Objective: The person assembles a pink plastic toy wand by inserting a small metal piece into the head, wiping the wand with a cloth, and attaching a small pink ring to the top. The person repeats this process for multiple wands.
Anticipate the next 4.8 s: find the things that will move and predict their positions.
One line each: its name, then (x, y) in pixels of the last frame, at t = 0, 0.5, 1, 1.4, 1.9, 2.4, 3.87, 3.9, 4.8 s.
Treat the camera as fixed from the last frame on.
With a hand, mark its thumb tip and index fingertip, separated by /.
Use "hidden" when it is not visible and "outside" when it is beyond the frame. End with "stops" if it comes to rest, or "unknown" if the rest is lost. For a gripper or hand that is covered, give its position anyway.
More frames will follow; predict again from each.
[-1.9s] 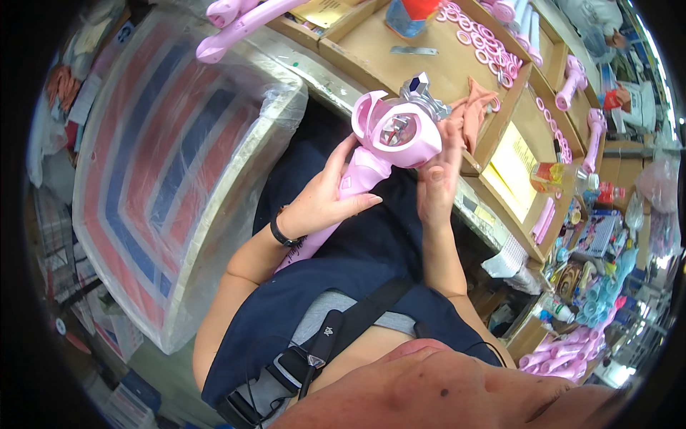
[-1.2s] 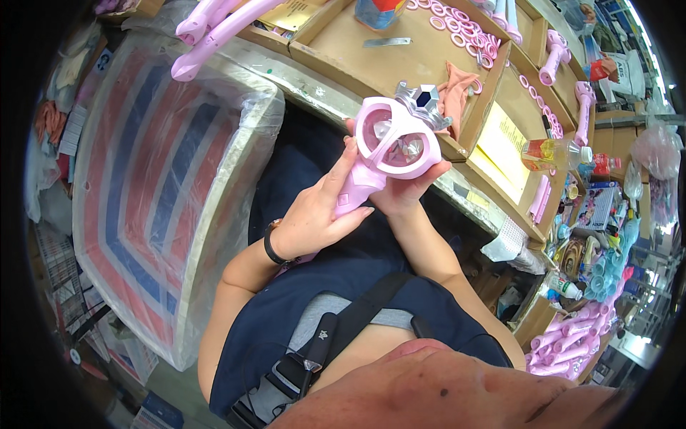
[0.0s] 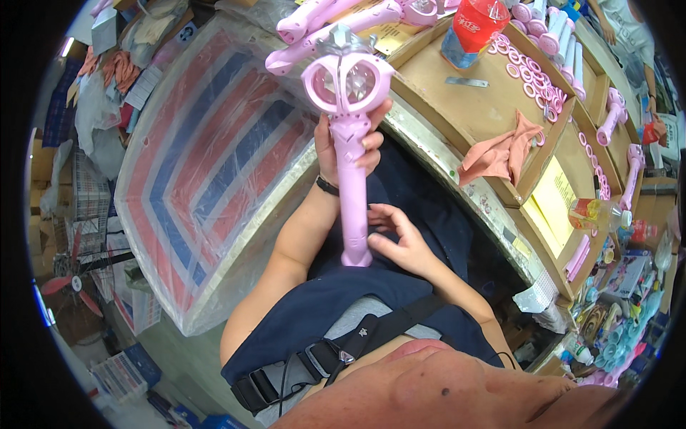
pink toy wand with silver crown: (350, 150) (356, 145) (363, 145) (393, 144) (336, 155) (341, 166) (379, 157) stops
left hand: (319, 114)/(378, 89) (292, 120)/(369, 88) (314, 100)/(382, 106) (358, 95)/(421, 121) (303, 104)/(365, 118) (311, 124)/(357, 119) (364, 123)/(386, 121) (365, 123)/(386, 121) (381, 132)/(373, 113)
right hand: (368, 241)/(372, 207) (379, 244)/(395, 214) (396, 189)/(408, 154) (422, 106)/(434, 71) (497, 152)/(506, 139) (542, 96)/(549, 98) (439, 180)/(451, 167) (439, 179)/(451, 166) (447, 164)/(454, 164)

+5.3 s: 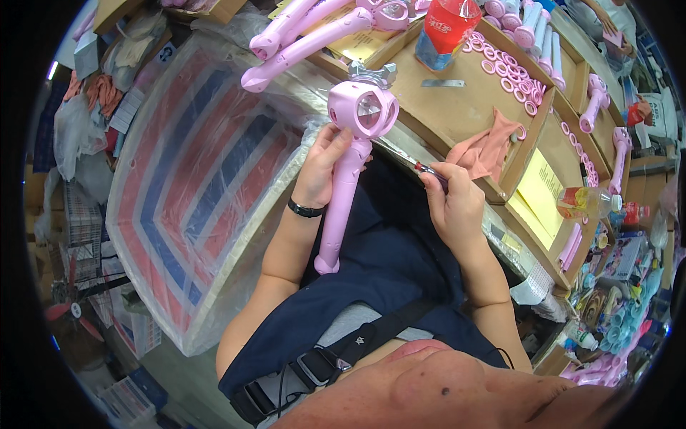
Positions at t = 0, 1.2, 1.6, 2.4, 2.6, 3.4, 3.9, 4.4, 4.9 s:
pink toy wand with silver crown: (350, 163) (353, 176) (352, 176) (343, 158) (326, 141) (340, 145) (351, 145) (353, 145) (340, 153)
small screwdriver: (417, 165) (424, 177) (423, 183) (411, 189) (392, 193) (342, 203) stops
left hand: (346, 131)/(350, 125) (377, 156)/(355, 127) (376, 159)/(357, 130) (360, 166)/(346, 124) (335, 149)/(323, 101) (278, 122)/(348, 101) (364, 159)/(369, 151) (365, 155)/(375, 132) (272, 133)/(345, 98)
right hand: (421, 178)/(435, 170) (432, 185)/(439, 176) (426, 190)/(442, 178) (417, 212)/(414, 197) (363, 239)/(372, 197) (363, 249)/(368, 220) (364, 244)/(372, 216) (365, 247)/(372, 218) (367, 253)/(371, 224)

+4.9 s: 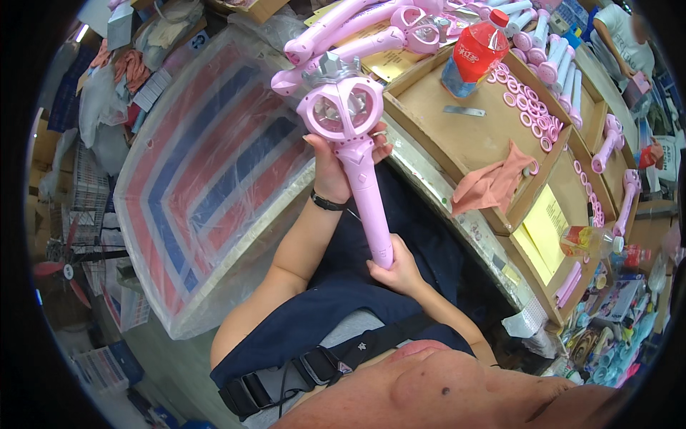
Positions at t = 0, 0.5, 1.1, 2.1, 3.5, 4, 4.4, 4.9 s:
pink toy wand with silver crown: (358, 166) (369, 165) (370, 164) (369, 160) (346, 176) (343, 171) stops
small screwdriver: (357, 218) (361, 218) (367, 217) hidden (492, 162) stops
left hand: (296, 137)/(370, 113) (381, 179)/(384, 167) (383, 176)/(386, 145) (350, 121)/(321, 97) (312, 141)/(374, 131) (314, 140)/(371, 129) (306, 139)/(364, 127) (309, 138)/(367, 129)
right hand: (369, 266)/(377, 239) (370, 263)/(379, 236) (373, 262)/(382, 237) (391, 256)/(405, 228) (550, 207)/(561, 201) (545, 208)/(554, 196) stops

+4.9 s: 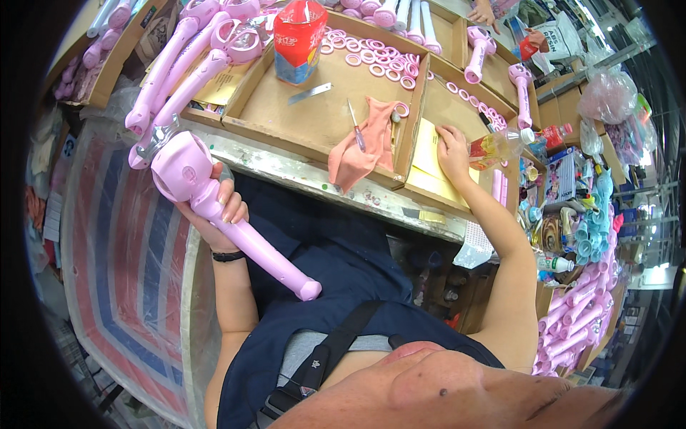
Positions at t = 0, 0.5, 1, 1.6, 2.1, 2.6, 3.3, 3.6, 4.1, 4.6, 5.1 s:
pink toy wand with silver crown: (218, 211) (212, 211) (229, 212) (239, 224) (239, 221) (241, 221) (250, 108) (243, 142) (237, 179) (264, 162) (212, 164)
clear label sticker with black text: hidden hidden hidden (325, 210) (315, 192) (314, 197) (293, 204) (286, 207) (288, 228) (284, 212) (280, 197)
left hand: (176, 198)/(220, 162) (158, 211)/(198, 163) (202, 246)/(193, 193) (218, 274)/(195, 214) (214, 269)/(195, 210) (217, 271)/(198, 211) (270, 158)/(230, 128) (262, 146)/(308, 158) (208, 217)/(274, 171) (285, 181)/(268, 167) (134, 156)/(183, 105)
right hand: (441, 140)/(438, 130) (441, 147)/(452, 150) (396, 190)/(399, 184) (339, 188)/(344, 186) (331, 184)/(335, 183) (321, 194)/(345, 163) (288, 216)/(301, 190) (295, 269)/(287, 246) (321, 283)/(297, 269) (296, 258)/(299, 237) (338, 231)/(296, 226)

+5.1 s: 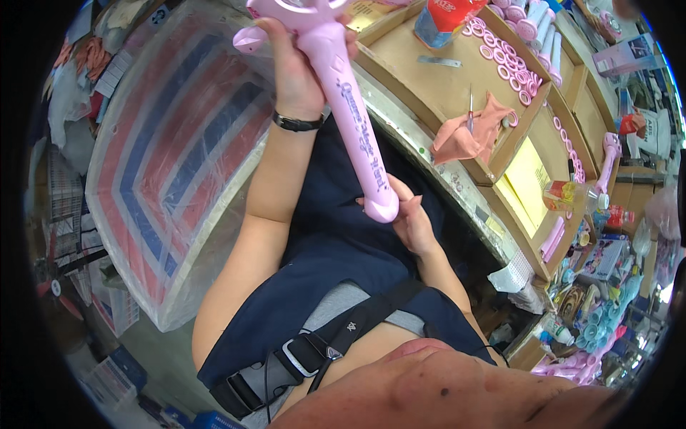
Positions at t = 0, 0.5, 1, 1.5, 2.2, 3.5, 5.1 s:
pink toy wand with silver crown: (334, 75) (367, 66) (606, 96) (594, 107) hidden hidden hidden
pink toy wand with silver crown: hidden hidden hidden hidden (225, 236) (251, 102) (441, 120)
salmon-pink cloth: (472, 133) (472, 133) (472, 133) (472, 133) (472, 133) (462, 139) (447, 99)
clear label sticker with black text: (383, 138) (383, 125) (597, 114) hidden hidden hidden hidden
left hand: (254, 29)/(327, 8) (279, 27)/(322, 10) (411, 161)/(428, 141) (220, 172)/(234, 163) (249, 197)/(248, 204) (269, 220)/(261, 186) (349, 169)/(367, 150)
right hand: (423, 196)/(377, 174) (421, 205)/(382, 182) (572, 135)/(553, 125) (583, 116)/(580, 124) (592, 155)/(602, 154) (462, 120)/(468, 110) (468, 86)/(458, 70)

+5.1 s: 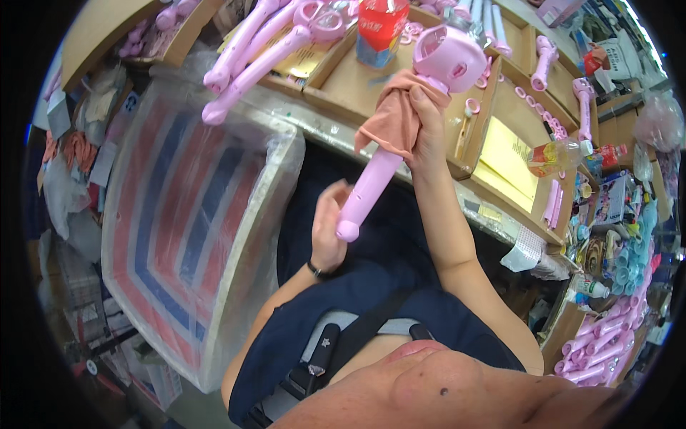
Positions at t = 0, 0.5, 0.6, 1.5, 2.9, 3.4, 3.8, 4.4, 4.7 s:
pink toy wand with silver crown: (399, 134) (331, 103) (266, 161) (226, 153) (353, 202) (355, 201) (360, 212) (357, 220) (351, 207)
salmon-pink cloth: (399, 113) (362, 192) (360, 195) (418, 198) (416, 165) (405, 182) (370, 147) (410, 152) (410, 173)
left hand: (332, 204)/(344, 182) (312, 178)/(294, 137) (241, 164)/(258, 132) (188, 138)/(212, 127) (370, 218)/(363, 187) (373, 207)/(358, 177) (351, 213)/(377, 201) (352, 207)/(377, 203) (336, 175)/(361, 187)
right hand: (412, 95)/(400, 83) (356, 202)/(363, 174) (368, 204)/(363, 178) (415, 191)/(408, 206) (410, 140)/(391, 138) (390, 142)/(387, 141) (414, 147)/(389, 133) (425, 165)/(383, 130) (377, 149)/(386, 141)

